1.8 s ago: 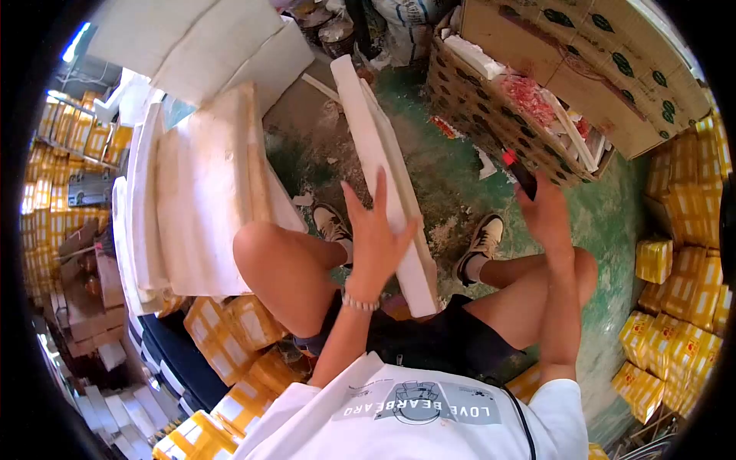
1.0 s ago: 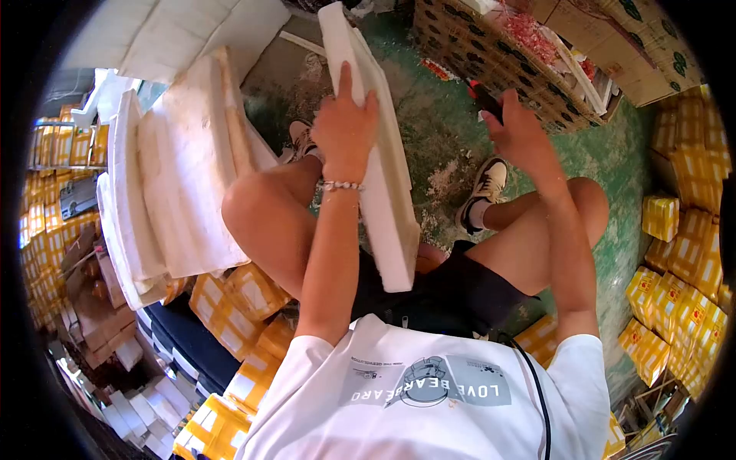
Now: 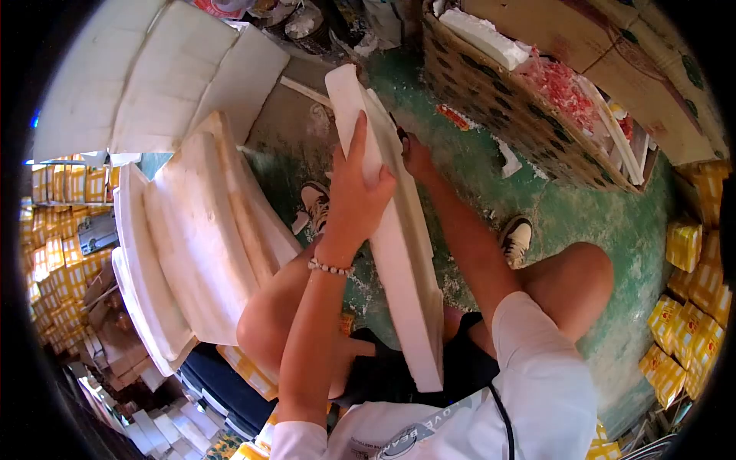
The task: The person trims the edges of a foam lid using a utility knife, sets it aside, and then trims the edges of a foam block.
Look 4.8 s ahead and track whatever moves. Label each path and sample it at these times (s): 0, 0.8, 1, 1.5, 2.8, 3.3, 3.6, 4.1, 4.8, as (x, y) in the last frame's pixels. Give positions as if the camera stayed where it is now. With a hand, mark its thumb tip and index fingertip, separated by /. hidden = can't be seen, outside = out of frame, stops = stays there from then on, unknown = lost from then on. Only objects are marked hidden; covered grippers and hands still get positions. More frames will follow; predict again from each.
red and black utility knife: (401, 135) (404, 139) (401, 138) (399, 137) (397, 140) (395, 140) (398, 147) (401, 153) (401, 158)
right hand: (403, 134)/(406, 130) (409, 140)/(406, 135) (405, 139)/(402, 134) (402, 141)/(402, 138) (395, 151)/(400, 137) (393, 143)/(401, 141) (398, 160)/(401, 144) (398, 162)/(403, 152) (395, 162)/(405, 158)

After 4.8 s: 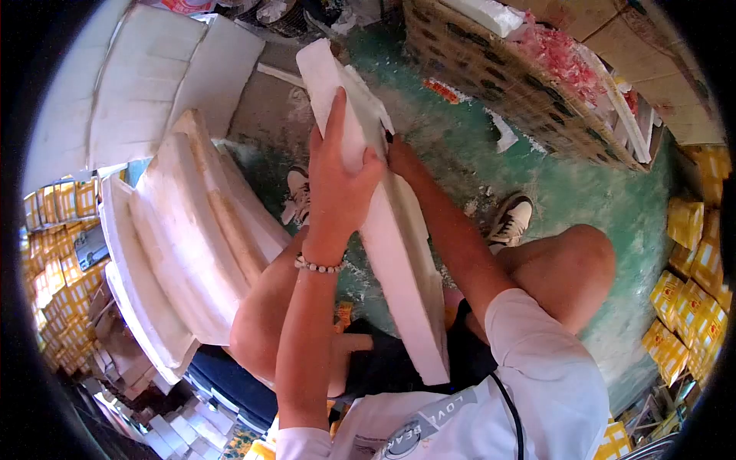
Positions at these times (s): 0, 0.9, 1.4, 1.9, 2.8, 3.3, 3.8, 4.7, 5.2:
white foam lid: (384, 205) (385, 209) (389, 209) (392, 214) (384, 219) (392, 221) stops
red and black utility knife: (389, 137) (389, 141) (393, 146) (393, 150) (395, 153) (398, 161) (400, 164) (399, 168) (404, 178)
left hand: (363, 152)/(340, 92) (365, 149)/(339, 90) (372, 146)/(346, 86) (373, 143)/(351, 85) (363, 146)/(338, 91) (369, 143)/(346, 89) (368, 144)/(343, 90) (369, 140)/(347, 86) (374, 140)/(347, 87)
right hand: (383, 141)/(393, 137) (388, 140)/(394, 143) (391, 156)/(395, 145) (392, 162)/(400, 151) (390, 166)/(396, 152) (397, 173)/(402, 161) (399, 177)/(406, 163) (401, 181)/(404, 170) (405, 197)/(411, 175)

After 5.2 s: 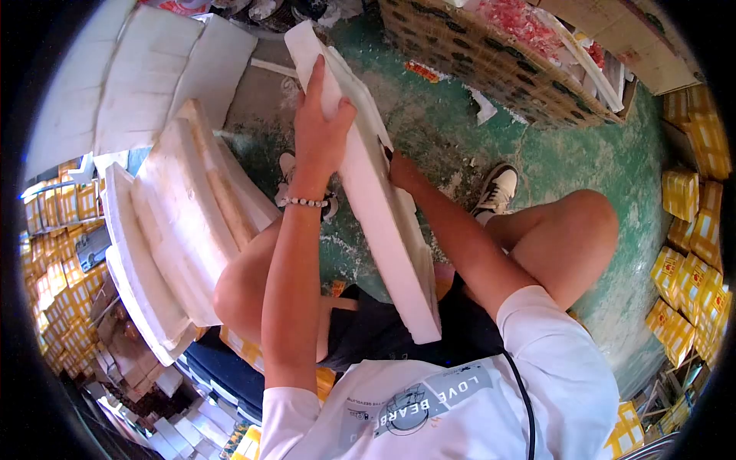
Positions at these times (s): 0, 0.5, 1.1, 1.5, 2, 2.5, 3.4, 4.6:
red and black utility knife: (389, 154) (390, 156) (390, 159) (391, 160) (395, 165) (394, 167) (402, 176) (397, 177)
left hand: (345, 98)/(321, 57) (344, 99)/(321, 59) (346, 97)/(320, 55) (346, 99)/(322, 57) (337, 100)/(314, 60) (345, 99)/(321, 57) (339, 107)/(313, 66) (378, 164)/(340, 116)
right hand: (390, 171)/(396, 151) (388, 175)/(397, 154) (391, 175)/(397, 155) (390, 177)/(401, 155) (395, 179)/(400, 164) (391, 177)/(398, 171) (406, 189)/(410, 176) (396, 191)/(402, 182)

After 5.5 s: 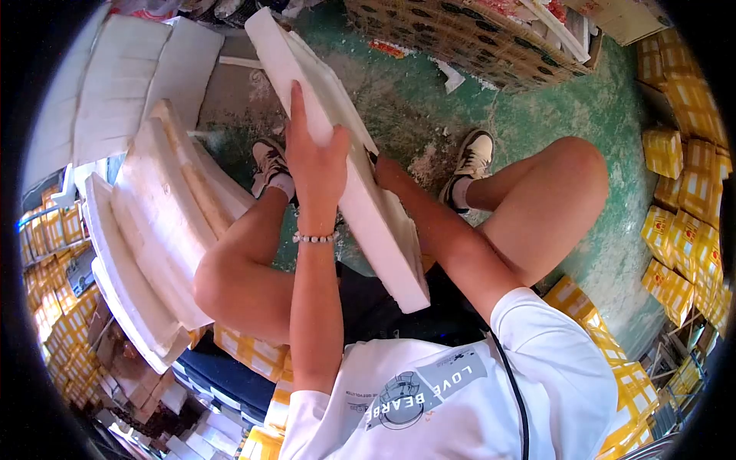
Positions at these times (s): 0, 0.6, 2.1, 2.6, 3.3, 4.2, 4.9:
white foam lid: (342, 136) (319, 119) (324, 125) (326, 126) (319, 129) (315, 95) (314, 99)
red and black utility knife: (373, 159) (362, 146) (367, 160) (369, 164) (370, 167) (365, 149) (368, 152)
left hand: (335, 125)/(296, 81) (316, 93)/(281, 55) (319, 95)/(283, 58) (315, 95)/(281, 57) (305, 97)/(269, 62) (324, 103)/(279, 63) (321, 106)/(279, 67)
right hand: (376, 171)/(382, 162) (362, 157)/(368, 146) (367, 174)/(375, 158) (367, 172)/(376, 170) (370, 183)/(378, 170) (364, 159)/(370, 152) (368, 163)/(374, 156)

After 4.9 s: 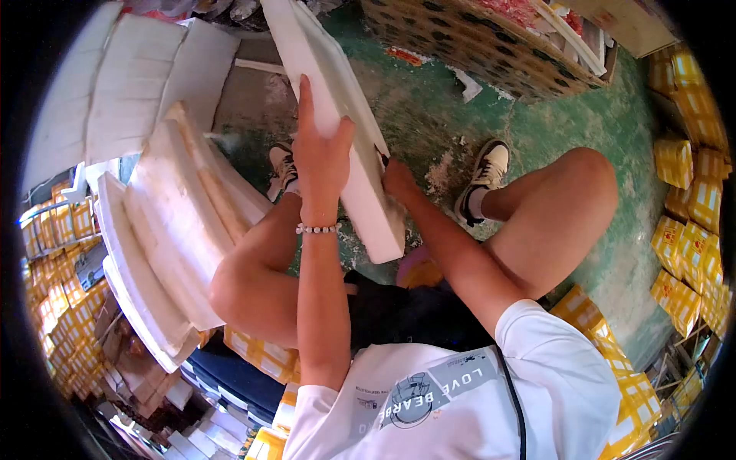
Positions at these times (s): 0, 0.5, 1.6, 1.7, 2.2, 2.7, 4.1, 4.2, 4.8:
white foam lid: (338, 109) (343, 107) (348, 112) (349, 111) (352, 114) (352, 113) (360, 111) (362, 109) (355, 80)
red and black utility knife: (385, 160) (387, 165) (390, 168) (393, 171) (393, 171) (396, 173) (404, 183) (404, 183) (400, 155)
left hand: (345, 117)/(302, 75) (351, 116)/(312, 75) (353, 112)/(310, 69) (355, 112)/(313, 68) (362, 110)/(319, 70) (356, 111)/(312, 67) (370, 108)/(323, 65) (372, 107)/(323, 65) (384, 160)/(345, 110)
right hand: (385, 170)/(391, 163) (388, 175)/(392, 165) (395, 182)/(398, 173) (397, 183)/(401, 175) (395, 183)/(398, 181) (396, 185)/(402, 187) (412, 203)/(414, 196) (409, 203)/(414, 196) (398, 171)/(407, 170)

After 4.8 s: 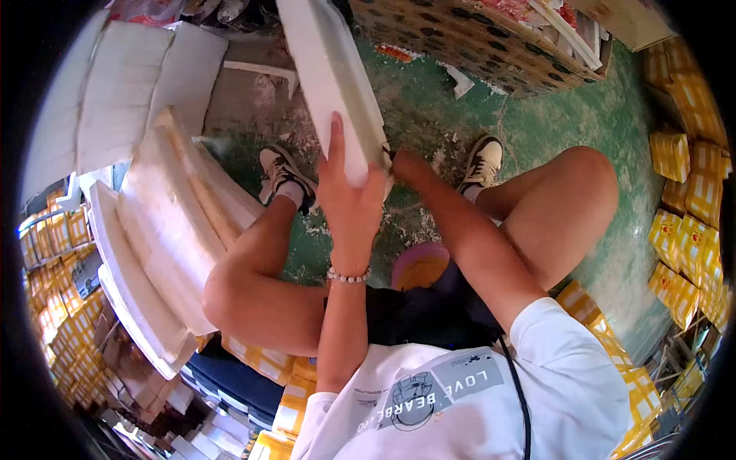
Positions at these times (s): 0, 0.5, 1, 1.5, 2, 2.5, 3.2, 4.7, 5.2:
white foam lid: (339, 80) (332, 85) (338, 83) (345, 83) (347, 85) (348, 88) (339, 87) (346, 75) (358, 69)
red and black utility knife: (391, 154) (390, 159) (394, 167) (395, 166) (405, 174) (401, 190) (410, 189) (400, 194) hidden
left hand: (371, 162)/(330, 112) (370, 163)/(334, 109) (379, 167)/(348, 109) (380, 163)/(350, 106) (373, 161)/(344, 108) (378, 164)/(347, 112) (359, 157)/(322, 109) (374, 150)/(340, 98) (384, 148)/(354, 92)
right hand: (390, 170)/(399, 169) (394, 173)/(403, 174) (391, 178)/(397, 177) (409, 181)/(410, 180) (414, 186)/(423, 191) (400, 191)/(405, 190) (410, 192)/(414, 190) (393, 190)/(401, 188) (391, 196)/(396, 195)

